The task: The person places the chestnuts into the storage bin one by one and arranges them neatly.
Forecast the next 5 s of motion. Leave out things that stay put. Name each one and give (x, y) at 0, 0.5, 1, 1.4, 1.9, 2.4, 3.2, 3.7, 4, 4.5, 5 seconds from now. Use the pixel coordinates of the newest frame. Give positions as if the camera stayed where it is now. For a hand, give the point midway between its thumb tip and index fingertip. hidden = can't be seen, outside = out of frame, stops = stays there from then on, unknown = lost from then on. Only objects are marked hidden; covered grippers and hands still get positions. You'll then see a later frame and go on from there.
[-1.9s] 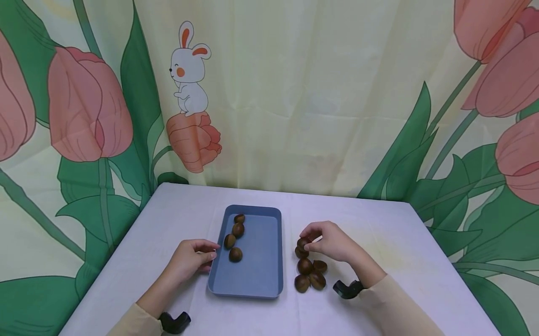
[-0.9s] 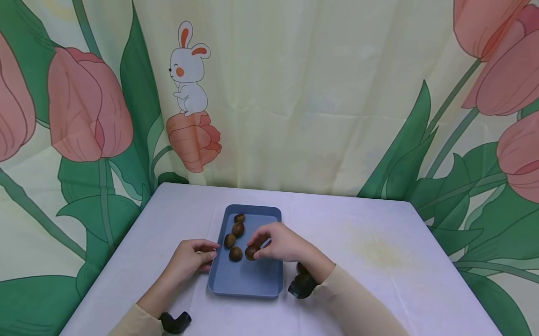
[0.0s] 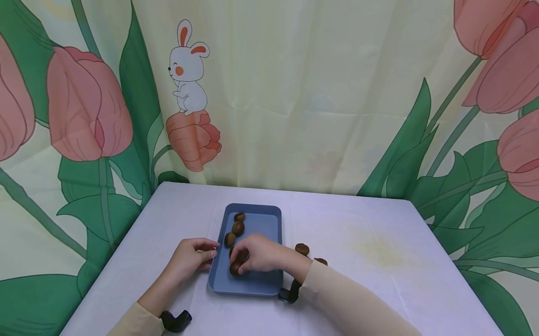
right hand: (237, 271) (234, 273) (241, 257) (240, 237) (232, 236) (230, 240) (230, 246) (234, 245) (238, 244) stops

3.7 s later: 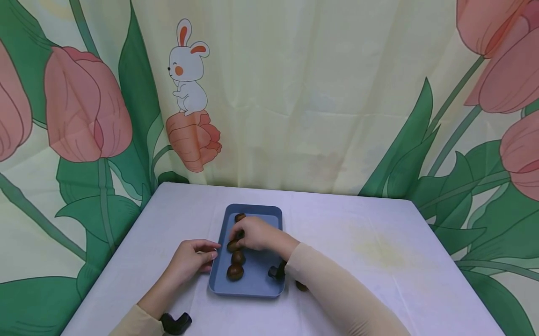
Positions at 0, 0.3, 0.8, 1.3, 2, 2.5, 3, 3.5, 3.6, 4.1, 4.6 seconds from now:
right hand: (234, 246) (238, 245) (241, 245) (241, 244) (249, 232) (269, 231) (295, 240) (308, 245) (308, 246) (308, 252) (305, 250)

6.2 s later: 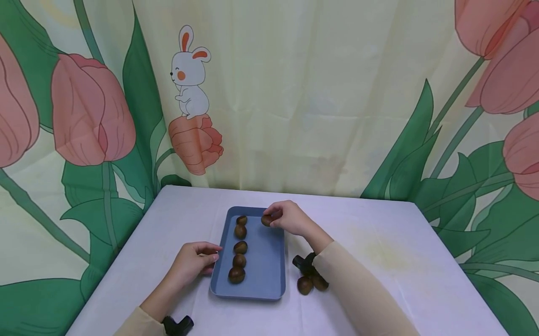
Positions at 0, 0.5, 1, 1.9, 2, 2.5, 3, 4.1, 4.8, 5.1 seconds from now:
brown chestnut: (307, 267) (307, 267) (307, 267) (307, 267) (307, 267) (307, 267) (307, 267) (306, 267) (301, 256) (295, 246)
right hand: (269, 221) (264, 221) (265, 223) (268, 219) (269, 219) (278, 220) (293, 234) (308, 269) (303, 258) (297, 247)

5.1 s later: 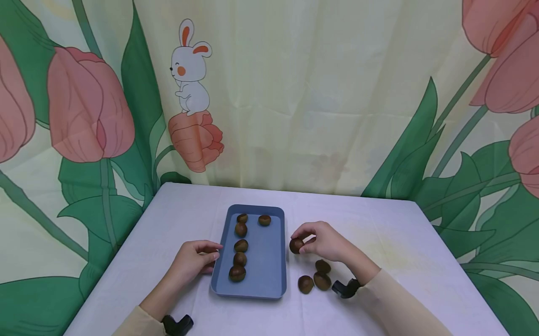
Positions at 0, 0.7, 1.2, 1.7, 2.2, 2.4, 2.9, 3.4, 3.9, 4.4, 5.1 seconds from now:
brown chestnut: (296, 245) (274, 229) (263, 229) stops
right hand: (299, 247) (275, 230) (264, 231) (263, 234) (264, 230) (265, 229) (270, 227) (289, 230) (307, 242) (319, 258) (323, 270)

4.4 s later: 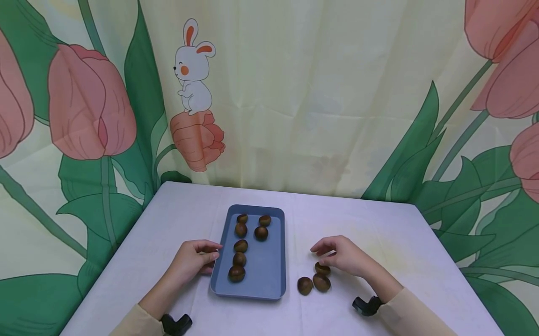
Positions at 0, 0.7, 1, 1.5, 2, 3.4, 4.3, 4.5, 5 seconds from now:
brown chestnut: (323, 269) (322, 268) (323, 268) (323, 256) (311, 248) (262, 244) stops
right hand: (319, 259) (324, 272) (324, 273) (326, 257) (313, 247) (261, 245) (261, 246) (262, 245) (265, 242)

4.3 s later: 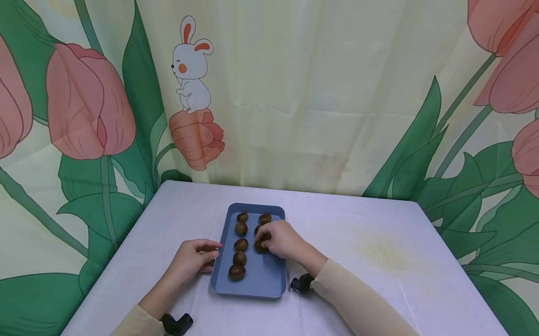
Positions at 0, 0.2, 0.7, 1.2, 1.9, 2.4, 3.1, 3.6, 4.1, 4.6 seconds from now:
brown chestnut: (323, 281) (323, 281) (323, 281) (323, 281) (323, 281) (323, 281) (325, 286) (322, 282) (308, 270) (287, 262)
right hand: (261, 245) (262, 244) (265, 240) (272, 237) (297, 249) (316, 264) (322, 285) (320, 282) (308, 271) (286, 263)

